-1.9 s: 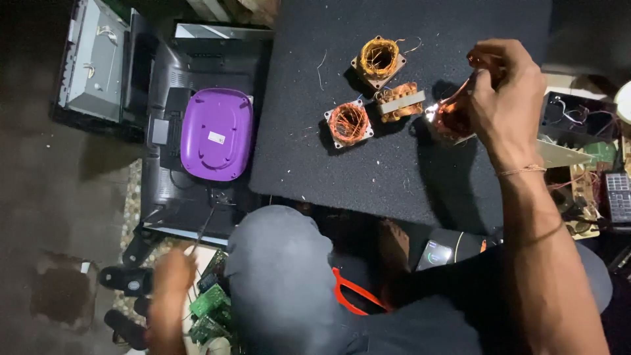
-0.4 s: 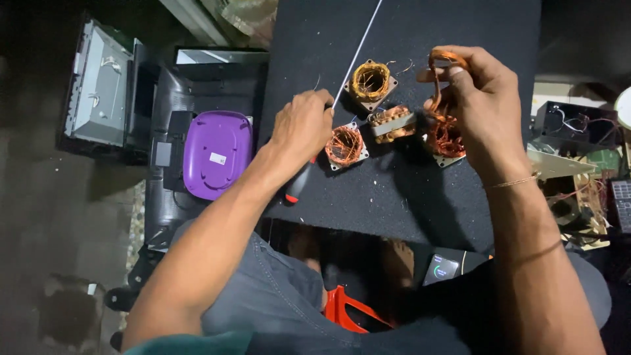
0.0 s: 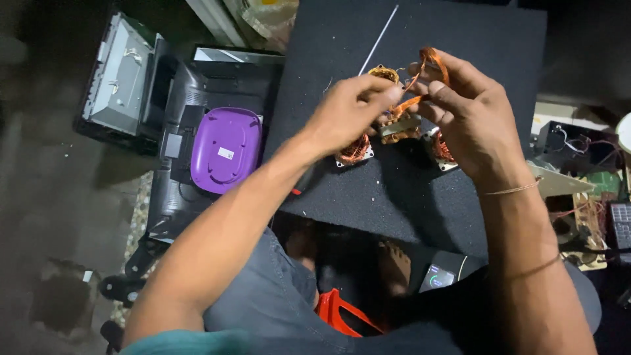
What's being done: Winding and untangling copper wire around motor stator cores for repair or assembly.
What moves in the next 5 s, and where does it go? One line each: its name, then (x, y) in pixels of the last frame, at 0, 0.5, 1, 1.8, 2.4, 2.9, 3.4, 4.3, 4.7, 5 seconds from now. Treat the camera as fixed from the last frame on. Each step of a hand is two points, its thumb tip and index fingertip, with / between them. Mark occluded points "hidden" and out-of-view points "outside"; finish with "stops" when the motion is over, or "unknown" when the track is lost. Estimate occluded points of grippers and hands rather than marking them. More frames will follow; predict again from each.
copper wire coil: (422, 81) (419, 57) (410, 46) (427, 60) (416, 53) (430, 67) (437, 92) (430, 91) (430, 91) (447, 85)
left hand: (399, 94)/(399, 89) (389, 83)/(391, 70) (372, 53)/(379, 50) (411, 77)/(418, 76) (398, 68)/(399, 65) (410, 63)/(408, 68) (428, 104)/(435, 92) (408, 85)/(408, 89) (418, 86)/(422, 81) (431, 81)/(431, 74)
right hand: (427, 82)/(424, 55) (422, 72)/(415, 71) (405, 72)/(406, 77) (439, 47)/(430, 51) (442, 51)/(427, 69) (453, 76)/(446, 86) (481, 65)/(465, 74) (466, 74)/(448, 86) (453, 79)/(440, 86) (488, 80)/(474, 73)

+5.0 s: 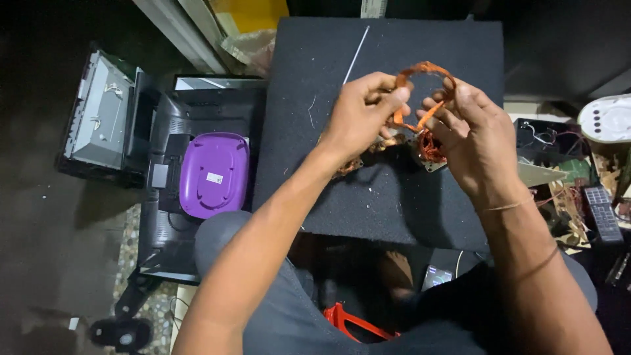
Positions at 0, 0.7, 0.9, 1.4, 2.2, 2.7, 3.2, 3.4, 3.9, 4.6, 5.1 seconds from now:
copper wire coil: (424, 95) (410, 80) (405, 85) (393, 93) (369, 74) (382, 83) (401, 96) (404, 94) (400, 104) (419, 110) (440, 105)
left hand: (409, 92)/(408, 86) (385, 78)/(390, 71) (386, 83)/(387, 83) (378, 80)/(384, 86) (364, 60)/(359, 75) (373, 65)/(376, 87) (391, 71)/(397, 86) (399, 75)/(387, 79) (408, 105)/(403, 109) (411, 102)/(409, 110) (432, 132)/(426, 139)
right hand: (460, 87)/(447, 83) (427, 108)/(427, 86) (435, 90)/(429, 95) (402, 111)/(397, 117) (436, 115)/(434, 127) (473, 86)/(458, 86) (408, 113)/(406, 101) (415, 108)/(414, 97) (406, 116)/(408, 112) (442, 96)/(434, 111) (447, 85)/(439, 108)

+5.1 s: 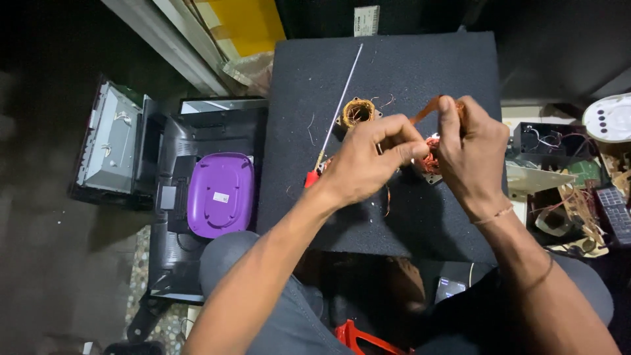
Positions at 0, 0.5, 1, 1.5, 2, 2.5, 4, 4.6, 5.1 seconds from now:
copper wire coil: (436, 120) (460, 107) (418, 127) (420, 140) (467, 117) (504, 97) (425, 136) (492, 94) (487, 89)
left hand: (429, 148)/(424, 156) (417, 186)/(414, 188) (393, 120)/(404, 133) (412, 129)/(407, 144) (452, 157)/(448, 174) (461, 214)/(457, 235) (407, 129)/(406, 130) (457, 197)/(438, 198) (415, 193)/(395, 194)
right hand: (442, 100)/(436, 122) (487, 84)/(475, 116) (419, 129)/(429, 148) (420, 122)/(413, 133) (499, 85)/(487, 101) (558, 70)/(541, 100) (435, 121)/(424, 138) (530, 75)/(522, 81) (520, 70)/(512, 77)

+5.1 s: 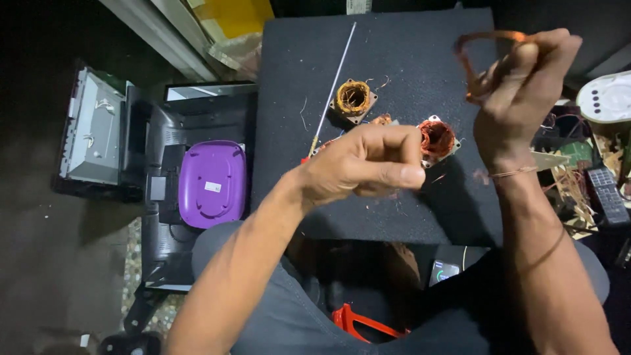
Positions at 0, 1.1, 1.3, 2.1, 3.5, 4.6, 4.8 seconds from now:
copper wire coil: (493, 65) (529, 65) (482, 80) (434, 111) (475, 75) (487, 86) (477, 90)
left hand: (418, 178)/(396, 180) (370, 147)/(369, 122) (361, 109)/(335, 65) (423, 113)/(424, 131) (303, 65)/(290, 89) (378, 111)/(313, 39) (351, 80)/(301, 34)
right hand: (526, 46)/(516, 53) (562, 42)/(559, 51) (496, 69)/(490, 78) (444, 93)/(445, 99) (493, 53)/(494, 59) (516, 55)/(516, 67) (498, 63)/(503, 73)

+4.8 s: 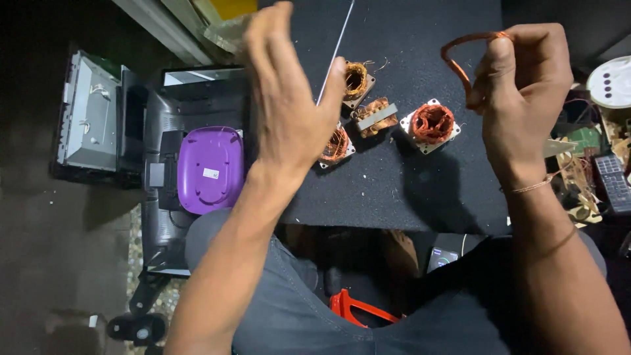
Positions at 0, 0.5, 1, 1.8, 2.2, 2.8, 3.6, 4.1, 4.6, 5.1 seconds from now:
copper wire coil: (473, 67) (426, 104) (438, 92) (525, 45) (480, 47) (442, 81) (474, 61) (528, 47) (450, 81) (432, 89)
left hand: (340, 58)/(285, 7) (402, 92)/(387, 102) (438, 137)/(426, 150) (386, 115)/(361, 143) (326, 64)/(325, 94) (417, 112)/(415, 115) (323, 36)/(340, 38) (343, 93)/(357, 108) (390, 84)/(370, 44) (391, 81)/(394, 96)
right hand: (495, 37)/(501, 48) (431, 90)/(438, 91) (459, 54)/(451, 86) (570, 21)/(555, 26) (528, 19)/(503, 38) (448, 63)/(439, 68) (477, 70)/(486, 60) (516, 58)/(551, 40) (451, 68)/(470, 69) (426, 94)/(446, 72)

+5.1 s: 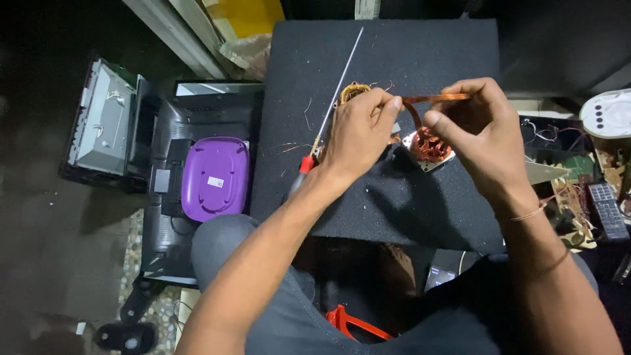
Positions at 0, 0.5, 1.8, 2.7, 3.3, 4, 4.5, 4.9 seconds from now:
copper wire coil: (432, 112) (423, 132) (427, 108) (435, 142) (495, 89) (438, 105) (411, 118) (436, 130)
left hand: (394, 103)/(397, 117) (409, 117)/(414, 124) (423, 130)/(420, 159) (411, 122)/(396, 131) (446, 176)/(442, 194) (440, 170)/(433, 165) (393, 127)/(395, 133) (408, 135)/(406, 139)
right hand: (426, 117)/(444, 98) (419, 114)/(425, 139) (459, 104)/(437, 105) (431, 115)/(437, 125) (545, 57)/(540, 67) (484, 87)/(479, 87) (417, 123)/(419, 111) (443, 104)/(426, 105)

